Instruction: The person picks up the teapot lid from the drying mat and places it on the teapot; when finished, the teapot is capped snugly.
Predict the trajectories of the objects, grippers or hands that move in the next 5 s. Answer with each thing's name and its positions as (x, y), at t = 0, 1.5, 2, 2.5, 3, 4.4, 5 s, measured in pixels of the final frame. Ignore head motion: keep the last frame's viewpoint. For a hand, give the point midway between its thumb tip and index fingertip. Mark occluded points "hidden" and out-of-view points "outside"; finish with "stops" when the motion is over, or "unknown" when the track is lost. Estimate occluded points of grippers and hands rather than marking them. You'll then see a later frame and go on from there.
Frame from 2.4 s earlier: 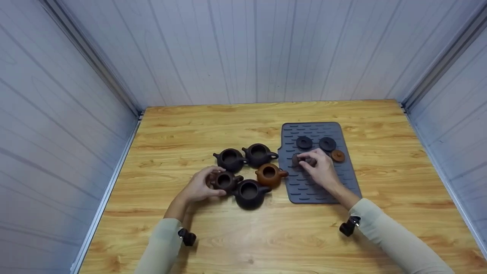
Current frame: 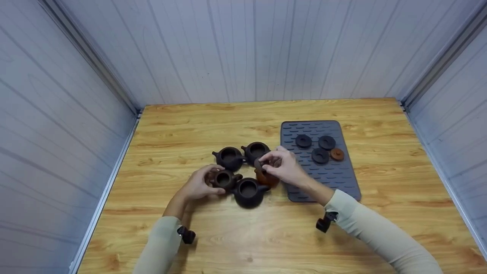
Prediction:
small brown teapot lid: (259, 164) (223, 177) stops
left hand: (222, 179) (223, 179) (223, 179) (223, 179) (223, 179) (218, 158) (227, 154)
right hand: (259, 163) (225, 174) (221, 176) (221, 177) (221, 176) (229, 179) (239, 174)

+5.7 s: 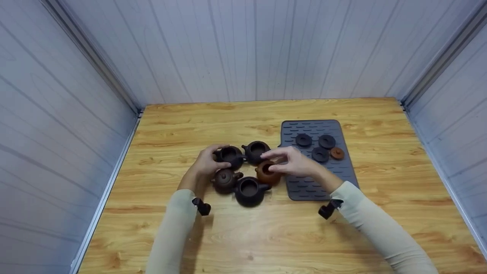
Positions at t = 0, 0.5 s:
right hand: (264, 161) (283, 151)

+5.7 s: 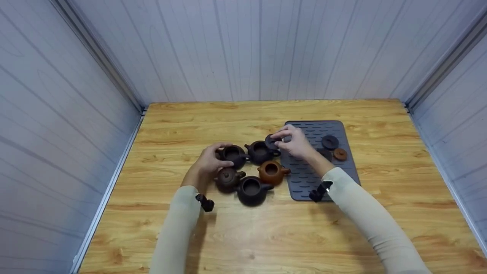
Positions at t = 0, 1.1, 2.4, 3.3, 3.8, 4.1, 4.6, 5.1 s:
dark round teapot lid: (272, 142) (240, 146) (230, 153) stops
right hand: (270, 139) (237, 143) (229, 149) (228, 150) (228, 149) (230, 149) (238, 148) (254, 144)

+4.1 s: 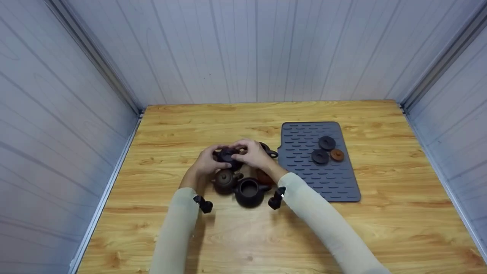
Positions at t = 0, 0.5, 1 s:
right hand: (228, 151) (235, 149) (252, 146)

